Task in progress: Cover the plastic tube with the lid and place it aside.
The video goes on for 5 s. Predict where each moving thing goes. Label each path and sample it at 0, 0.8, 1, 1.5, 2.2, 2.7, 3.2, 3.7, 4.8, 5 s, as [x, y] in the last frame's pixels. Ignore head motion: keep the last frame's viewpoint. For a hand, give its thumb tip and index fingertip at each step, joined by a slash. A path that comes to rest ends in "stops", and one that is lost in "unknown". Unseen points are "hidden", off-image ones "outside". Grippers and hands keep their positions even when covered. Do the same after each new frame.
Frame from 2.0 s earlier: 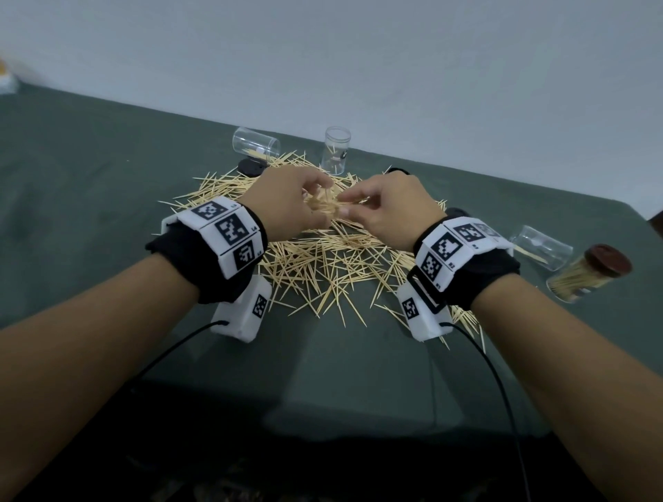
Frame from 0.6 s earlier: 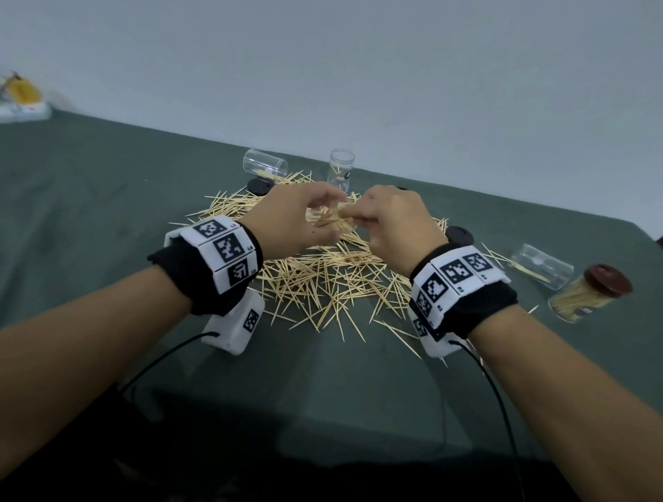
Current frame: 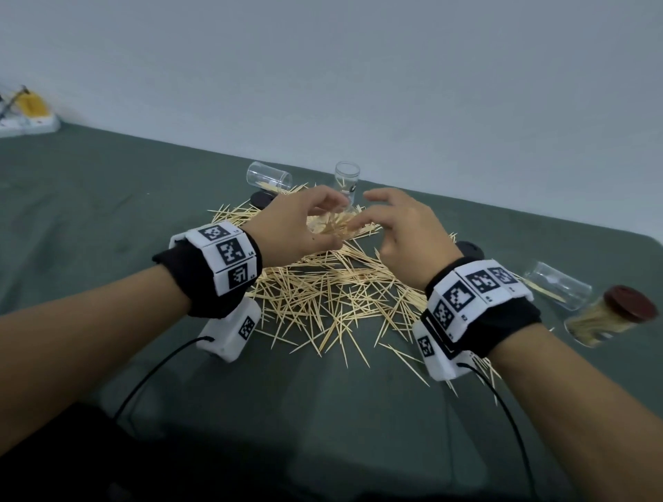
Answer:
clear plastic toothpick tube: [327, 223] [345, 224] [346, 224] [339, 223] [330, 222] [330, 224] [328, 225] [328, 226] [330, 225] [323, 221]
left hand: [344, 244]/[347, 205] [354, 244]/[362, 204] [356, 247]/[362, 207] [344, 245]/[349, 205] [337, 244]/[341, 206] [338, 246]/[340, 206] [337, 247]/[339, 207] [335, 247]/[337, 208] [336, 245]/[341, 208] [330, 241]/[335, 204]
right hand: [387, 236]/[349, 229] [377, 250]/[345, 215] [397, 242]/[356, 220] [423, 324]/[425, 262] [382, 286]/[380, 230] [391, 292]/[387, 246] [374, 280]/[363, 247] [379, 280]/[372, 262] [387, 267]/[381, 270] [390, 264]/[385, 271]

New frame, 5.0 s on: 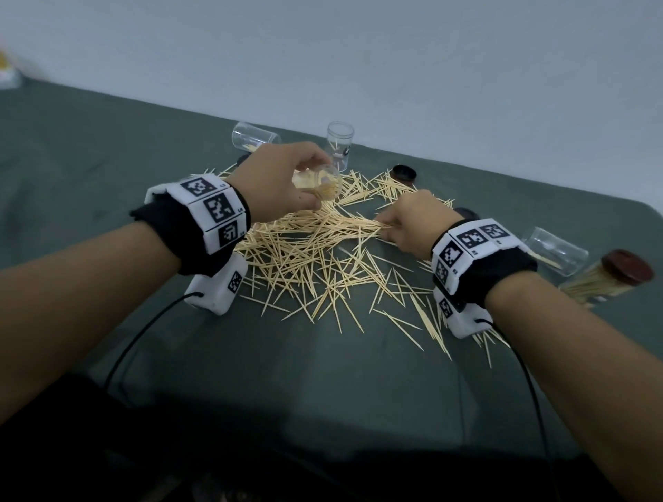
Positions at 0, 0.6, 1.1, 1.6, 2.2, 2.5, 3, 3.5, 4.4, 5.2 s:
clear plastic toothpick tube: [315, 183] [301, 187] [320, 204] [319, 196] [320, 197] [316, 194] [325, 201] [325, 197] [324, 196] [329, 201]
bunch of toothpicks: [366, 225] [370, 204] [348, 202] [338, 198] [337, 196] [332, 196] [337, 201] [343, 195] [346, 196] [339, 198]
left hand: [323, 205]/[327, 165] [310, 208]/[320, 166] [328, 222]/[340, 185] [332, 215]/[335, 172] [332, 217]/[336, 176] [331, 213]/[331, 172] [343, 220]/[345, 186] [343, 218]/[343, 177] [340, 214]/[337, 174] [345, 221]/[349, 181]
right hand: [385, 229]/[380, 238] [386, 210]/[380, 204] [360, 207]/[355, 207] [355, 202]/[348, 206] [346, 197]/[344, 199] [341, 197]/[330, 190] [350, 201]/[331, 186] [343, 196]/[341, 191] [349, 202]/[342, 176] [350, 192]/[340, 183]

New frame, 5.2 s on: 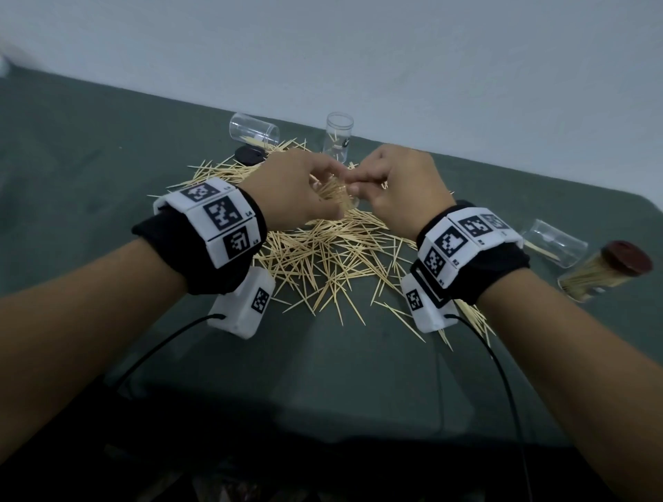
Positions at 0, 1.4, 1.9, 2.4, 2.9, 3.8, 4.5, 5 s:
clear plastic toothpick tube: [330, 193] [310, 170] [308, 183] [310, 186] [303, 170] [254, 151] [262, 159] [266, 160]
left hand: [347, 212]/[350, 172] [323, 198]/[326, 149] [325, 208]/[328, 159] [325, 210]/[331, 161] [316, 198]/[320, 151] [260, 176]/[257, 132] [267, 182]/[267, 141] [270, 184]/[270, 143]
right hand: [351, 184]/[341, 174] [367, 185]/[330, 180] [328, 204]/[318, 178] [363, 193]/[326, 186] [343, 194]/[303, 165] [268, 212]/[288, 171] [313, 207]/[306, 160] [317, 199]/[310, 182]

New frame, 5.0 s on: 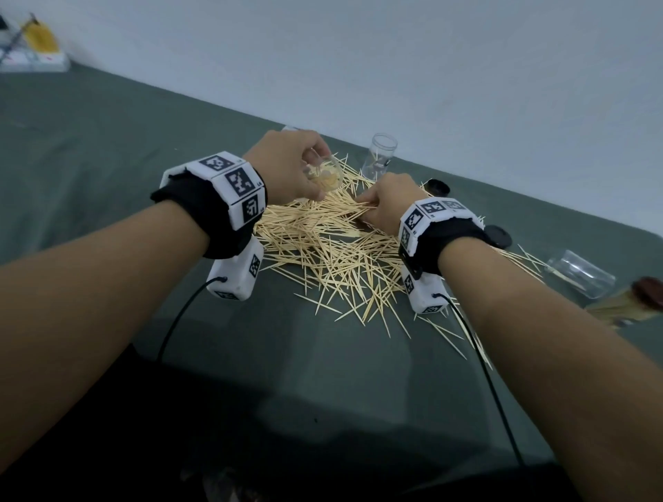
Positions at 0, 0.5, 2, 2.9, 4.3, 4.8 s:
clear plastic toothpick tube: [324, 175] [334, 182] [372, 208] [374, 208] [379, 210] [382, 213]
bunch of toothpicks: [351, 209] [381, 211] [394, 211] stops
left hand: [326, 197]/[328, 159] [338, 204]/[344, 164] [383, 229]/[390, 188] [384, 227]/[391, 190] [393, 230]/[396, 186] [398, 232]/[402, 191]
right hand: [362, 214]/[355, 197] [398, 219]/[391, 205] [397, 222]/[390, 196] [399, 210]/[391, 197] [403, 208]/[397, 199] [400, 211]/[398, 201]

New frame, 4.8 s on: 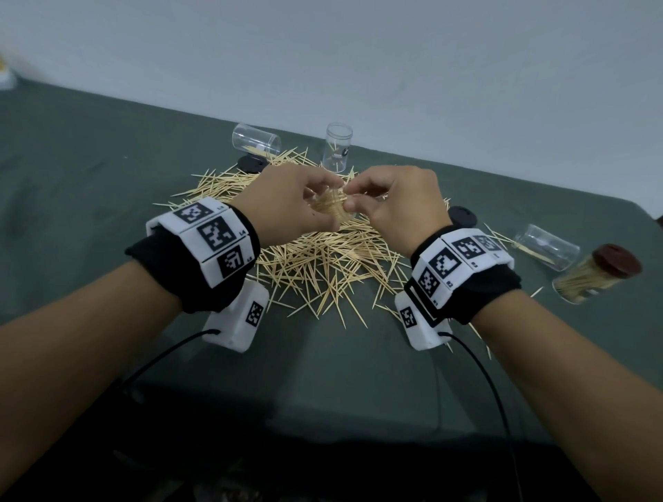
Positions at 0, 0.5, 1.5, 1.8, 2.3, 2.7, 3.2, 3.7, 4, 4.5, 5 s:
clear plastic toothpick tube: [327, 203] [327, 203] [330, 202] [329, 207] [333, 198] [319, 196] [315, 193] [318, 198] [314, 198] [310, 196] [300, 197]
bunch of toothpicks: hidden hidden hidden hidden hidden hidden [342, 233] [345, 235] [344, 233] [357, 224] [365, 197]
left hand: [344, 221]/[347, 178] [346, 221]/[347, 177] [343, 218]/[341, 174] [344, 223]/[345, 181] [348, 215]/[344, 172] [331, 212]/[329, 172] [330, 209]/[328, 169] [331, 216]/[327, 174] [326, 216]/[324, 175] [318, 213]/[320, 174] [309, 212]/[314, 172]
right hand: [346, 199]/[343, 189] [344, 200]/[343, 189] [357, 198]/[346, 192] [361, 198]/[349, 199] [367, 184]/[346, 183] [354, 226]/[355, 185] [350, 257]/[344, 205] [352, 246]/[339, 222] [356, 240]/[347, 223] [368, 230]/[366, 226] [372, 201]/[369, 194]

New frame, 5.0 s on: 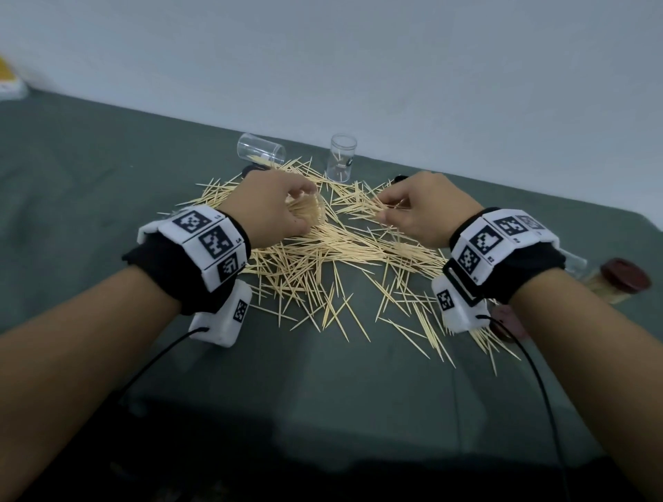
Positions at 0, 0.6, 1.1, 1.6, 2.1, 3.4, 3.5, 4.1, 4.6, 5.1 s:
clear plastic toothpick tube: [304, 208] [315, 211] [323, 218] [320, 208] [320, 208] [325, 209] [327, 210] [328, 213] [329, 212] [320, 209]
bunch of toothpicks: [369, 208] [340, 214] [337, 209] [334, 207] [339, 202] [336, 206] [338, 202] [336, 207] [340, 200] hidden
left hand: [313, 223]/[318, 183] [331, 227]/[333, 187] [332, 234]/[339, 197] [338, 222]/[334, 185] [338, 221]/[337, 187] [342, 227]/[342, 187] [345, 225]/[344, 185] [342, 228]/[343, 190] [347, 222]/[345, 188] [342, 216]/[334, 180]
right hand: [376, 212]/[373, 205] [351, 224]/[362, 237] [340, 211]/[335, 202] [345, 207]/[330, 199] [340, 207]/[330, 189] [347, 200]/[336, 196] [350, 191]/[337, 188] [346, 204]/[337, 197] [352, 190]/[338, 184] [373, 209]/[323, 188]

